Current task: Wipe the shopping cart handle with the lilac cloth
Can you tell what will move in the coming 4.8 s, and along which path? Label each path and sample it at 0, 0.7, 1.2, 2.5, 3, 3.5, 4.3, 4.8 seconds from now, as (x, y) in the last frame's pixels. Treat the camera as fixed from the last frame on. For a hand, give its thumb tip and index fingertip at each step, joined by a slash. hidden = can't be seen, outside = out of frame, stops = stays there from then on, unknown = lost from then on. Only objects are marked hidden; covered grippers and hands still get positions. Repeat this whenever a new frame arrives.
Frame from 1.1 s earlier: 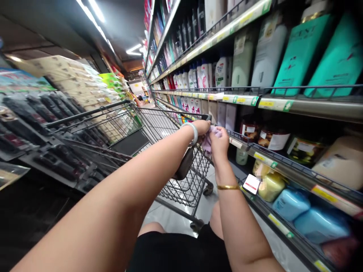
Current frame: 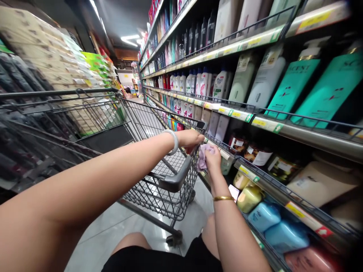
grey wire shopping cart: (139, 155) (131, 156) (130, 155) (135, 151) (138, 150) stops

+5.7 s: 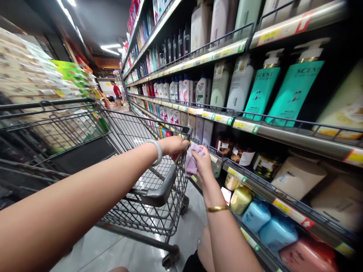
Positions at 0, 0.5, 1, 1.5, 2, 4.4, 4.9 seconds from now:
lilac cloth: (192, 159) (191, 151) (189, 155) (199, 166) hidden (208, 168) (213, 159)
grey wire shopping cart: (120, 165) (121, 166) (104, 175) (100, 176) (95, 178) (130, 164) (133, 162)
left hand: (187, 144)/(180, 156) (189, 143)/(172, 154) (188, 174)/(161, 191) (202, 161)/(184, 167) (204, 154)/(191, 158) (209, 141)/(197, 146) (172, 144)/(155, 145)
right hand: (191, 151)/(194, 147) (192, 147)/(195, 144) (187, 156)/(191, 152) (197, 164)/(201, 160) unknown

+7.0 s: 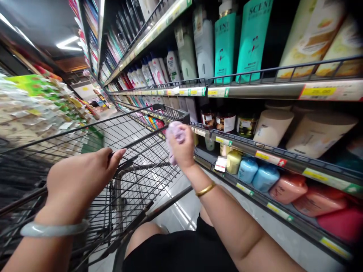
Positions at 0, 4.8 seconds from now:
lilac cloth: (174, 138) (159, 158)
right hand: (171, 135)/(175, 129) (157, 159)/(157, 153)

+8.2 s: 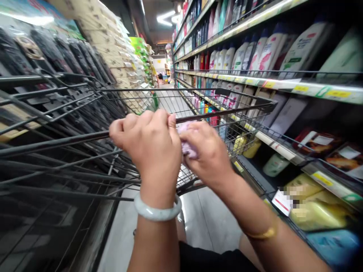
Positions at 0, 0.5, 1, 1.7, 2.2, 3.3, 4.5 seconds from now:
lilac cloth: (188, 140) hidden hidden (222, 134) (218, 140) (189, 128) (216, 145)
grey wire shopping cart: (142, 147) (154, 144) (148, 144) (145, 135) (157, 134) (166, 119) (175, 123)
left hand: (177, 116)/(178, 128) (175, 117)/(177, 123) (175, 120)/(176, 129) (175, 117)/(179, 122) (186, 110)/(183, 118) (192, 107)/(168, 116) (216, 105)/(193, 112)

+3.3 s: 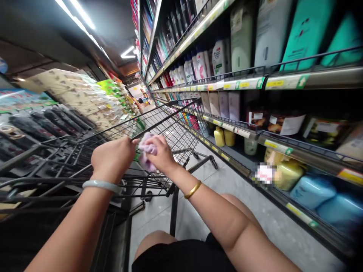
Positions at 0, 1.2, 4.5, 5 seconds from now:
lilac cloth: (147, 152) (182, 153) (160, 169) (132, 173)
grey wire shopping cart: (122, 155) (130, 155) (135, 146) (135, 149)
left hand: (136, 140)/(127, 150) (154, 131)/(145, 139) (154, 130)/(144, 136) unknown
right hand: (152, 151)/(151, 145) (181, 145)/(182, 141) (161, 168)/(161, 160) (144, 166)/(146, 157)

